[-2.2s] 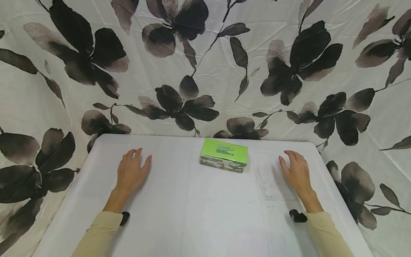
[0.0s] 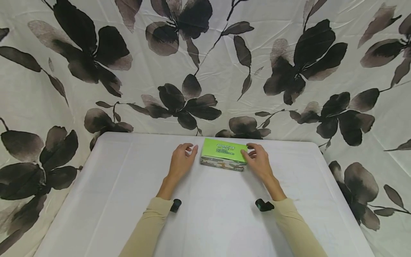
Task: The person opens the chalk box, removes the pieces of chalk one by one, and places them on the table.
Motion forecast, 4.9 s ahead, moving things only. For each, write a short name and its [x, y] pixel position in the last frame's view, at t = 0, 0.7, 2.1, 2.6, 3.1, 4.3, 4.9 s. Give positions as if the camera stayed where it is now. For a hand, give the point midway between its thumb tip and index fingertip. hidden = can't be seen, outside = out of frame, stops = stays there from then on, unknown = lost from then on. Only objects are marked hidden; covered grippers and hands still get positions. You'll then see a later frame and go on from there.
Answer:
green cardboard chalk box: [223, 155] [216, 157] [215, 162] [214, 165] [215, 170] [214, 176] [214, 176]
left hand: [190, 146] [190, 146] [189, 152] [188, 155] [187, 159] [191, 172] [191, 175]
right hand: [238, 147] [229, 148] [230, 152] [230, 155] [230, 159] [228, 164] [212, 173]

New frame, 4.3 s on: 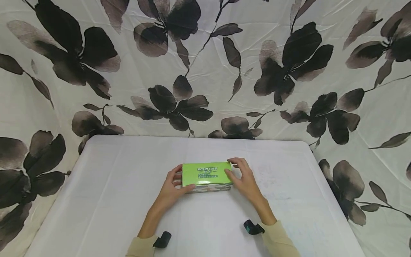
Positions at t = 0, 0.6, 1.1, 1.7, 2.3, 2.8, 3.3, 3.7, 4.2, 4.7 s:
right hand: [220, 165] [204, 175] [204, 175] [204, 172] [223, 162] [225, 165] [224, 159] stops

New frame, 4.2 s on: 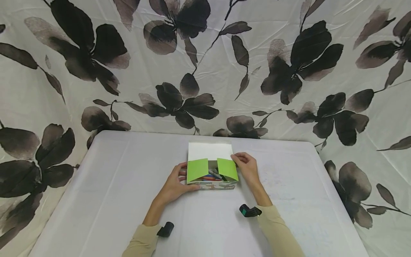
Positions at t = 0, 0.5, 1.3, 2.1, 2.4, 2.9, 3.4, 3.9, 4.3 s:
left hand: [189, 173] [189, 173] [188, 169] [191, 173] [189, 173] [182, 177] [181, 179] stops
right hand: [226, 155] [227, 156] [229, 160] [223, 172] [227, 171] [235, 174] [235, 178] [231, 181] [232, 180]

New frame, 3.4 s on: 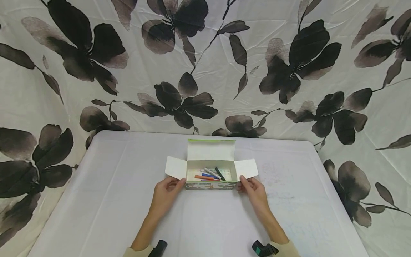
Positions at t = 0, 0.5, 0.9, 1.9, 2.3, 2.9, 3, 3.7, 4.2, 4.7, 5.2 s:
white chalk stick: [213, 172] [213, 172] [213, 172] [213, 172] [213, 172] [213, 172] [213, 172] [213, 172] [211, 171] [211, 171] [216, 164]
left hand: [180, 179] [180, 182] [182, 181] [183, 162] stops
right hand: [234, 177] [230, 180] [231, 180] [230, 181] [224, 177] [213, 163] [212, 164] [205, 170] [205, 172] [205, 172] [211, 164]

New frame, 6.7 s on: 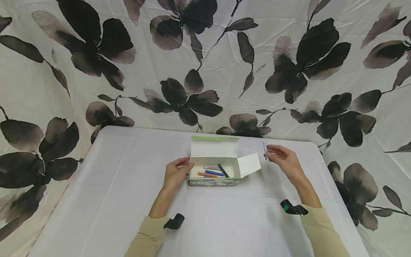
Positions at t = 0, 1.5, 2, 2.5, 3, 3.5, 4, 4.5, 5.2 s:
white chalk stick: [266, 151] [265, 173] stops
right hand: [260, 149] [259, 166] [260, 151] [248, 145] [226, 153] [214, 163] [214, 167] [215, 169] [217, 161]

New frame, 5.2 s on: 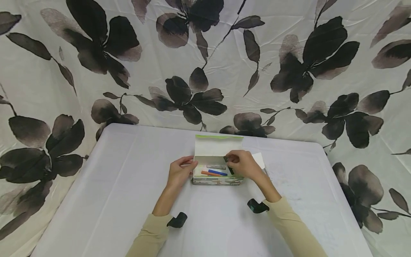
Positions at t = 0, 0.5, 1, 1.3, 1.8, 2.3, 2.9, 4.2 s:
dark green chalk stick: [229, 165] [238, 156] [254, 151] [263, 151] [271, 158] [273, 168] [273, 172] [273, 173]
right hand: [220, 160] [231, 150] [248, 145] [258, 145] [266, 152] [266, 162] [266, 164] [245, 144]

